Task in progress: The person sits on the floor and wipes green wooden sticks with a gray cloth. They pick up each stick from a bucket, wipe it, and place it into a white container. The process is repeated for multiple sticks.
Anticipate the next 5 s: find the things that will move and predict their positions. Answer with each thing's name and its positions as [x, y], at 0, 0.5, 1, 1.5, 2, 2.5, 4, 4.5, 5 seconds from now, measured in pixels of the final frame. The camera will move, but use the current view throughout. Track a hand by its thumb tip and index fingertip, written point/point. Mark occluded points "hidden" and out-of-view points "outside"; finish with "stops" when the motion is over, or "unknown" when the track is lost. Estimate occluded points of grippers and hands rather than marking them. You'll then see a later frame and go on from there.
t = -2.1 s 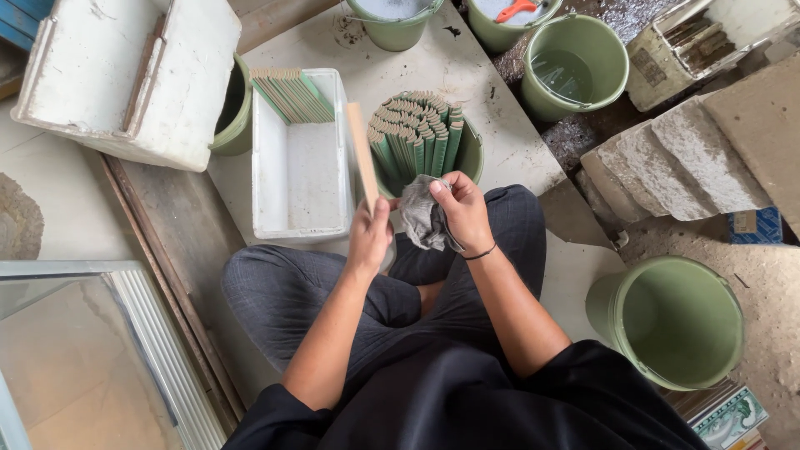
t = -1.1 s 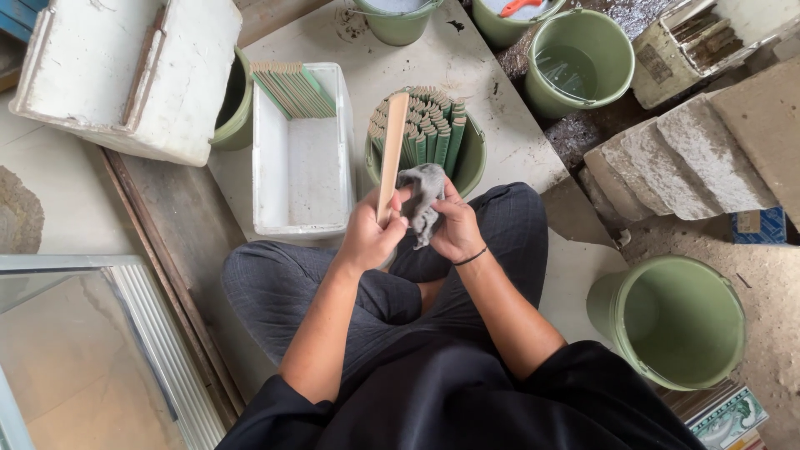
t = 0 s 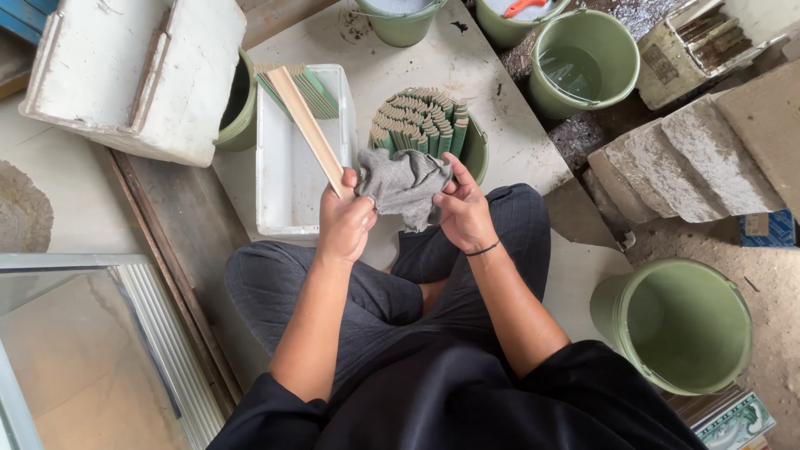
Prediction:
gray cloth: [402, 185] [461, 203] [445, 213] [434, 160] [431, 162] [439, 167] [415, 210] [423, 181] [413, 174]
green stick with tan back: [310, 135] [387, 136] [367, 157] [427, 195] [416, 200] [400, 182] [360, 185] [416, 219] [420, 207]
left hand: [371, 203]/[353, 183] [426, 224]/[410, 193] [380, 188]/[374, 195] [426, 224]/[408, 225] [407, 226]/[394, 219] [392, 219]/[383, 211] [302, 171]/[330, 161] [408, 245]/[401, 237] [424, 236]/[420, 232]
right hand: [437, 198]/[448, 159] [436, 197]/[393, 185] [440, 183]/[435, 169] [464, 136]/[440, 149] [439, 137]/[433, 145] [464, 141]/[433, 140] [418, 184]/[420, 204] [444, 163]/[442, 194] [439, 149]/[412, 183]

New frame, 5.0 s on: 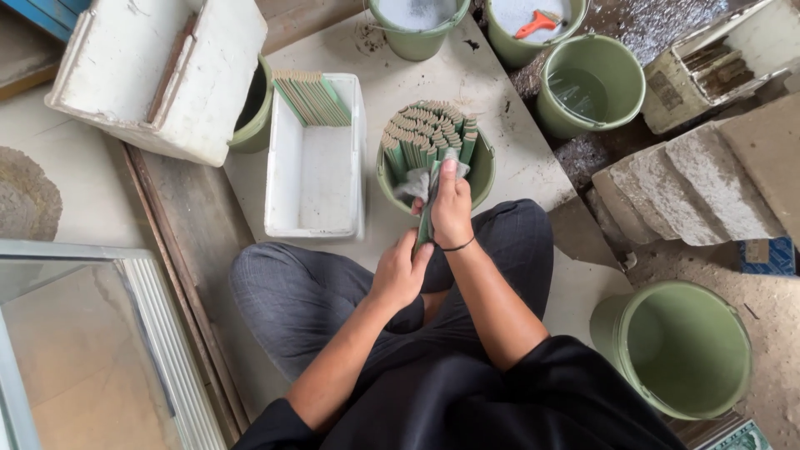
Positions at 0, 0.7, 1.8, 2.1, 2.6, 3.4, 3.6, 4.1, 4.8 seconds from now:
gray cloth: [422, 183] [424, 211] [441, 211] [438, 193] [429, 215] [437, 203] [435, 189] [446, 152] [451, 228]
green stick with tan back: [428, 215] [417, 223] [418, 223] [425, 231] [421, 243] [374, 194] [393, 180] [359, 139] [318, 90]
left hand: [430, 244]/[425, 240] [380, 205]/[393, 213] [416, 249]/[410, 264] [431, 261]/[431, 260] [390, 231]/[379, 215] [332, 168]/[353, 153] [353, 157]/[373, 138] [415, 184]/[410, 125] [301, 66]/[299, 55]
right hand: [449, 159]/[421, 191] [413, 208]/[408, 241] [438, 200]/[417, 208] [441, 191]/[417, 197] [415, 221]/[415, 250] [420, 192]/[423, 221] [448, 174]/[432, 214] [424, 180]/[422, 172] [469, 207]/[458, 227]

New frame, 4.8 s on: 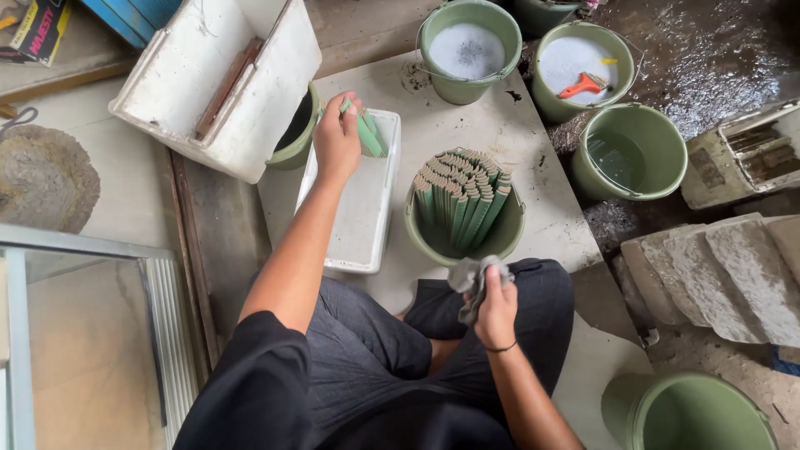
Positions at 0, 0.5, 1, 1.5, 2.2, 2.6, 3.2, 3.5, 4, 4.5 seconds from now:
gray cloth: [474, 283] [467, 267] [447, 286] [479, 250] [479, 245] [479, 248] [481, 249] [482, 250] [487, 261] [464, 291]
green stick with tan back: [364, 130] [392, 143] [412, 225] [405, 209] [381, 134] stops
left hand: [351, 107]/[352, 95] [360, 137]/[363, 129] [359, 153]/[401, 134] [364, 181]/[376, 171] [366, 115]/[365, 119] [366, 118]/[367, 120] [365, 119]/[368, 114] [385, 120]/[404, 105] [432, 234]/[432, 203] [447, 243]/[450, 233]
right hand: [495, 264]/[481, 284] [485, 248]/[472, 269] [431, 290]/[438, 302] [454, 256]/[474, 275] [465, 250]/[465, 245] [467, 253]/[468, 250] [470, 255]/[470, 255] [471, 256]/[472, 251] [471, 264]/[476, 263] [489, 260]/[453, 271]

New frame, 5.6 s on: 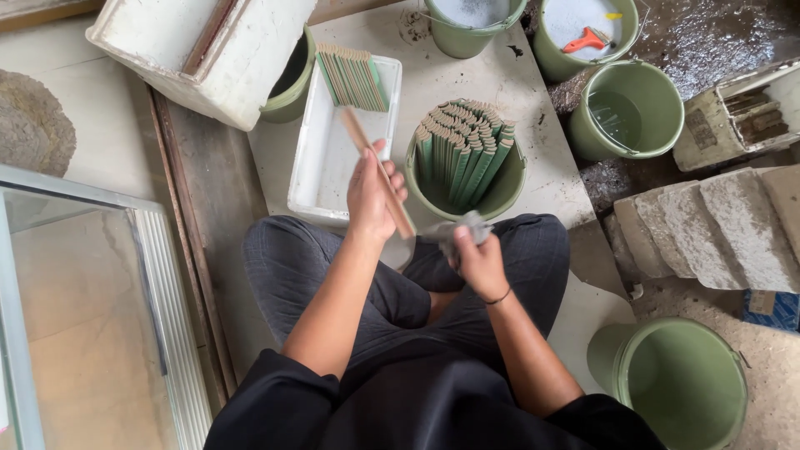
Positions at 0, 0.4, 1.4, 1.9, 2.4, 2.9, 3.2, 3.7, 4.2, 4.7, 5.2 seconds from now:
gray cloth: [460, 234] [485, 210] [469, 207] [448, 213] [457, 206] [466, 205] [477, 202] [438, 231] [495, 214] [482, 203] [468, 217]
green stick with tan back: [378, 172] [472, 245] [463, 214] [455, 220] [456, 225] [459, 211] [474, 233] [403, 210] [419, 220] [487, 216] [459, 194]
left hand: [367, 149]/[385, 146] [464, 253]/[459, 265] [447, 242]/[455, 264] [442, 250]/[448, 276] [445, 253]/[450, 287] [445, 242]/[450, 270] [445, 219]/[430, 241] [380, 165]/[410, 172] [338, 218]/[366, 192] [454, 259]/[461, 259] [416, 209]/[416, 221]
right hand: [457, 226]/[452, 252] [519, 190]/[494, 208] [493, 195]/[463, 183] [473, 198]/[433, 234] [475, 191]/[444, 214] [483, 195]/[443, 193] [493, 191]/[455, 218] [419, 231]/[424, 265] [521, 197]/[498, 215] [519, 184]/[484, 210] [455, 203]/[446, 238]

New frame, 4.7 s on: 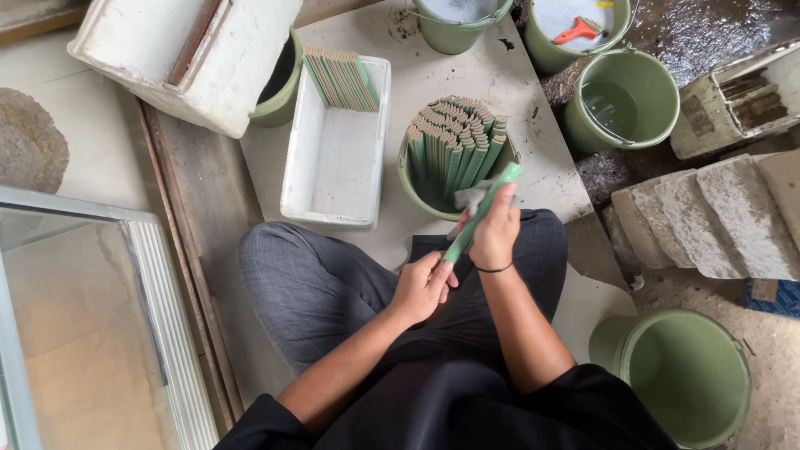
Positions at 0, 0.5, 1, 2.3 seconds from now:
gray cloth: [475, 202] [461, 217] [434, 241] [466, 221]
green stick with tan back: [480, 215] [451, 194] [382, 205] [404, 248]
left hand: [448, 260]/[457, 259] [408, 211]/[410, 223] [364, 182]/[384, 175] [441, 238]/[439, 215]
right hand: [511, 183]/[477, 209] [447, 204]/[440, 239] [419, 239]/[431, 261] [458, 208]/[462, 206]

